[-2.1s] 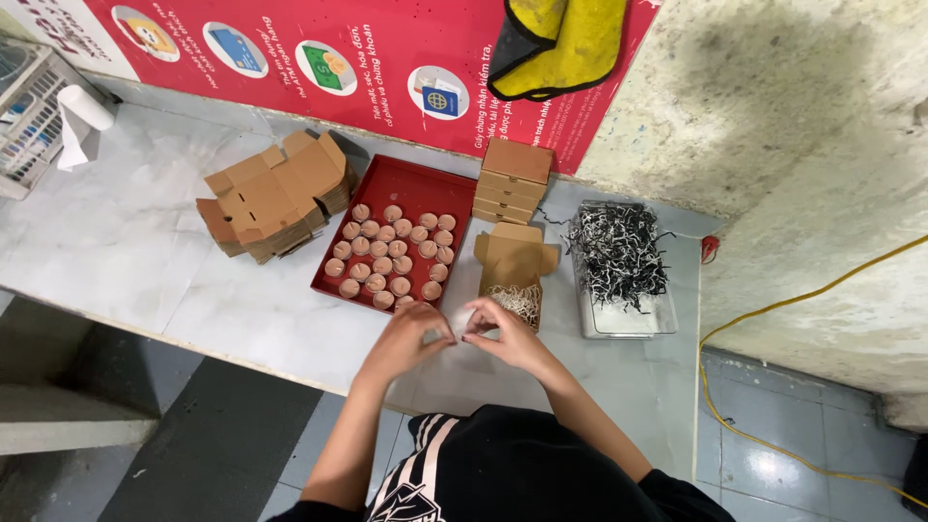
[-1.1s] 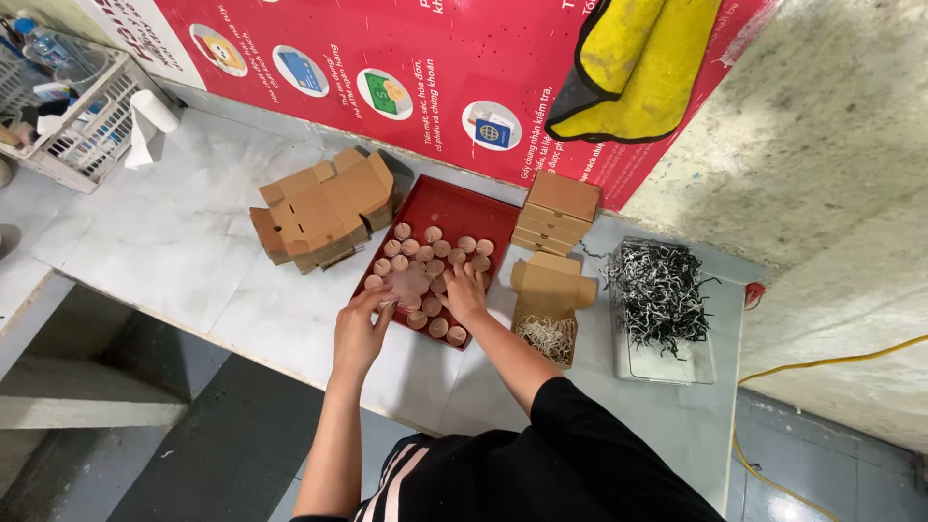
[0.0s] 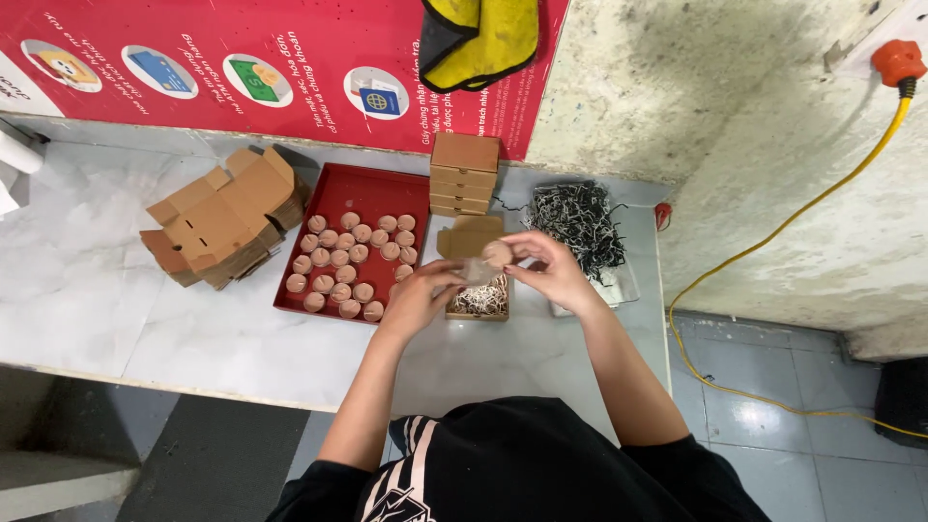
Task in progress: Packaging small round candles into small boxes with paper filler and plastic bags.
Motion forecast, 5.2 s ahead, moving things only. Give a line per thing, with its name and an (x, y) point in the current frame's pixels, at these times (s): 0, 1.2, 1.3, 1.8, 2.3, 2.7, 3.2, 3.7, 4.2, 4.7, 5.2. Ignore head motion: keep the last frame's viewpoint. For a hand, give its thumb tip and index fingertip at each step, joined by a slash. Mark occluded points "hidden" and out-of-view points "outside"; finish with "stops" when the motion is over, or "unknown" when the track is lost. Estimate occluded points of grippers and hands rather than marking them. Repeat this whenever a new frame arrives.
small brown cardboard box: (476, 281) (476, 281) (476, 281) (476, 281) (476, 281) (475, 286) (477, 275) (482, 269) (498, 282) (489, 275) (489, 280)
clear plastic bag: (476, 273) (479, 274) (478, 275) (477, 282) (474, 301) (477, 301) (479, 294) (485, 288) (494, 294) (488, 285) (487, 290)
round pink candle: (497, 254) (488, 277) (488, 278) (483, 285) (474, 303) (479, 305) (483, 297) (492, 290) (507, 297) (499, 287) hidden
left hand: (459, 289)/(463, 281) (450, 277)/(452, 270) (447, 278)/(448, 271) (447, 281)/(438, 269) (445, 295)/(438, 295) (468, 319)/(437, 280) (472, 330)/(436, 270) (481, 325)/(439, 259) (490, 331)/(452, 262) (477, 314)/(438, 256) (475, 306)/(439, 257)
right hand: (508, 269)/(503, 240) (521, 277)/(511, 267) (515, 282)/(503, 274) (511, 282)/(507, 278) (498, 298)/(507, 303) (500, 306)/(509, 281) (512, 295)/(513, 265) (525, 263)/(515, 253) (532, 261)/(528, 256) (541, 274)/(536, 248) (552, 284)/(529, 255)

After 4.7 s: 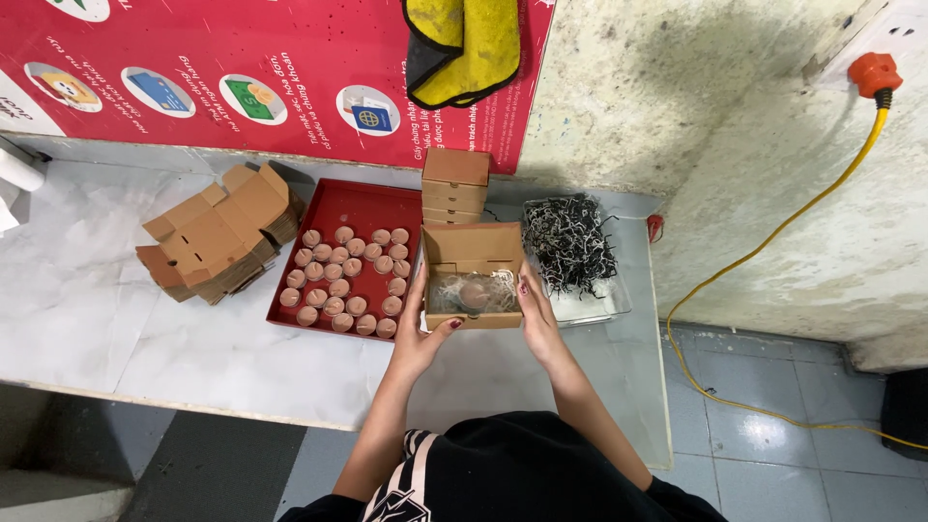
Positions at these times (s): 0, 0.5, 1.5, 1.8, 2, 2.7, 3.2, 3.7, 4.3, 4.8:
small brown cardboard box: (473, 284) (471, 289) (471, 277) (461, 255) (461, 203) (449, 161) (450, 153) stops
small brown cardboard box: (215, 228) (215, 228) (215, 228) (215, 228) (215, 228) (215, 228) (215, 228) (226, 225) (203, 209) (279, 185)
left hand: (462, 323)/(423, 265) (459, 315)/(423, 266) (448, 302)/(427, 258) (433, 266)/(421, 233) (421, 209)/(420, 189) (414, 159)/(417, 148) (368, 210)/(360, 192) (257, 265)/(251, 257) (202, 238)/(200, 238) (283, 253)/(282, 237)
right hand: (526, 283)/(522, 257) (535, 292)/(514, 265) (493, 307)/(502, 268) (494, 275)/(496, 250) (477, 234)/(493, 193) (466, 193)/(481, 146) (458, 210)/(471, 174) (327, 283)/(318, 276) (255, 268)/(257, 250) (291, 269)/(303, 241)

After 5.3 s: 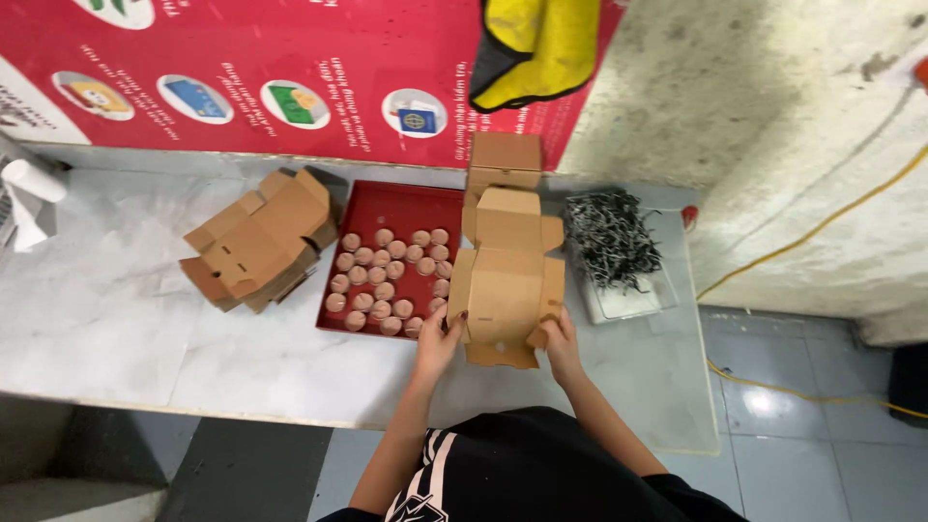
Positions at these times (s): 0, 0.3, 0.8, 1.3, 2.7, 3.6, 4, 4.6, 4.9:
small brown cardboard box: (506, 283) (515, 310) (518, 307) (520, 300) (514, 285) (501, 278) stops
left hand: (462, 316)/(464, 307) (477, 333)/(473, 324) (476, 336)/(478, 317) (491, 345)/(486, 282) (499, 342)/(500, 322) (482, 338)/(477, 322) (506, 329)/(492, 296) (555, 273)/(554, 251) (599, 275)/(601, 244)
right hand: (545, 320)/(545, 298) (550, 329)/(551, 318) (554, 323)/(549, 310) (538, 337)/(545, 281) (535, 332)/(537, 312) (609, 257)/(611, 250) (594, 238)/(600, 213) (638, 227)/(642, 219) (628, 285)/(616, 275)

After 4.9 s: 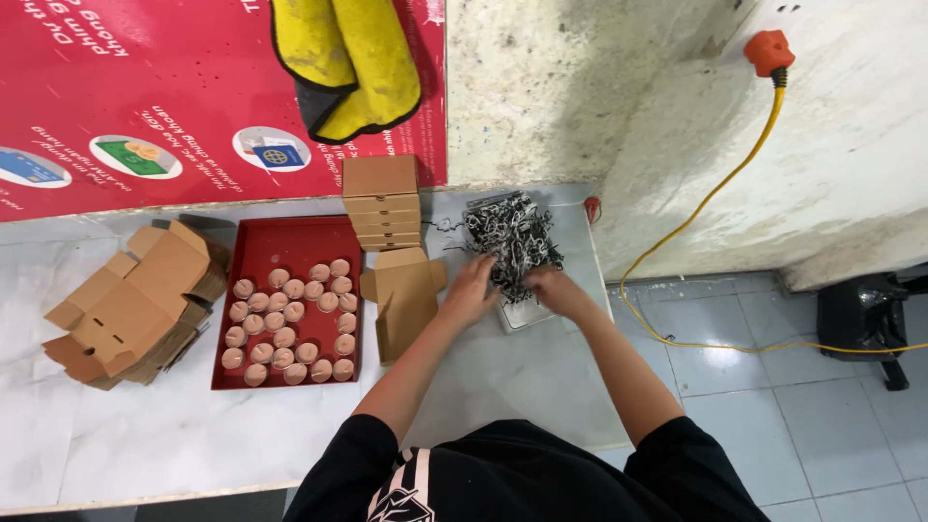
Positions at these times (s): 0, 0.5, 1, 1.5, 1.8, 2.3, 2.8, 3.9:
clump of black and white shredded paper: hidden hidden (544, 220) (528, 228) (496, 263) (408, 317) (408, 337) (398, 326)
left hand: (500, 287)/(497, 255) (519, 302)/(516, 280) (534, 251)/(518, 210) (536, 311)/(522, 276) (502, 317)/(463, 254) (413, 336)/(395, 299) (390, 338)/(385, 315) (432, 348)/(417, 329)
right hand: (537, 290)/(524, 282) (532, 243)/(546, 220) (548, 225)/(549, 216) (558, 219)/(555, 210) (510, 248)/(506, 239) (423, 309)/(424, 299) (434, 321)/(424, 307) (440, 240)/(437, 232)

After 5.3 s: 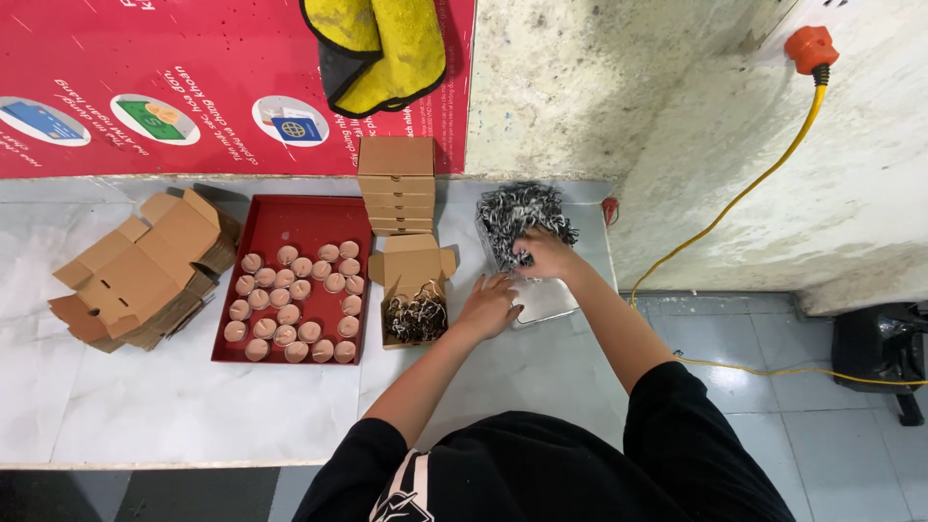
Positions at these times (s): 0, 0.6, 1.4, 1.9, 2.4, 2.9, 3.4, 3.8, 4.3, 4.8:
clear plastic bag: hidden (520, 289) (499, 284) (436, 314) (388, 351) (326, 356) (297, 351) (286, 355) (234, 301) (232, 308)
left hand: (521, 309)/(518, 290) (520, 286)/(517, 282) (482, 273)/(484, 277) (422, 305)/(421, 293) (377, 350)/(367, 335) (324, 349)/(317, 333) (292, 355)/(283, 328) (266, 351)/(262, 340) (223, 310)/(220, 304) (221, 325)/(219, 308)
right hand: (518, 272)/(518, 252) (531, 287)/(527, 278) (539, 298)/(535, 274) (461, 319)/(455, 300) (400, 370)/(387, 328) (348, 354)/(334, 331) (319, 361)/(319, 352) (301, 343)/(301, 335) (324, 334)/(319, 318) (317, 340)/(314, 315)

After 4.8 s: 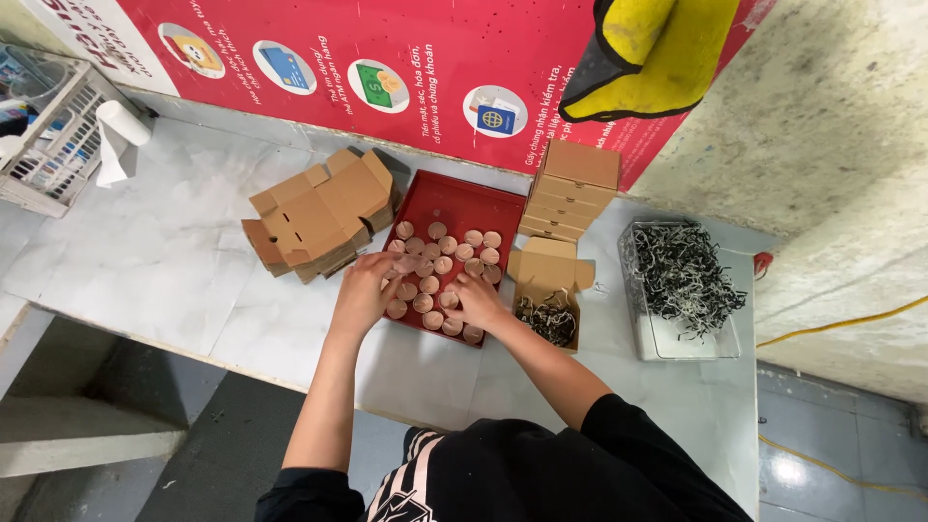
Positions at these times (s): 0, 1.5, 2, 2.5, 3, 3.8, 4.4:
small brown cardboard box: (548, 291) (548, 291) (548, 291) (548, 291) (548, 291) (547, 247) (546, 273)
clear plastic bag: (412, 267) (564, 315) (560, 298) (552, 311) (539, 325) (551, 275) (549, 298)
round pink candle: (450, 299) (566, 311) (559, 294) (551, 311) (535, 329) (549, 283) (545, 305)
clump of black and white shredded paper: (547, 319) (547, 319) (547, 319) (547, 319) (547, 319) (555, 266) (554, 291)
left hand: (399, 280)/(401, 264) (550, 309)/(554, 302) (532, 290)/(531, 284) (523, 301)/(522, 295) (516, 326)/(503, 309) (506, 292)/(495, 249) (538, 346)/(508, 257)
right hand: (448, 314)/(451, 289) (563, 293)/(558, 284) (594, 311)/(584, 305) (592, 318)/(587, 320) (566, 326)/(577, 320) (602, 281)/(605, 245) (602, 274)/(589, 258)

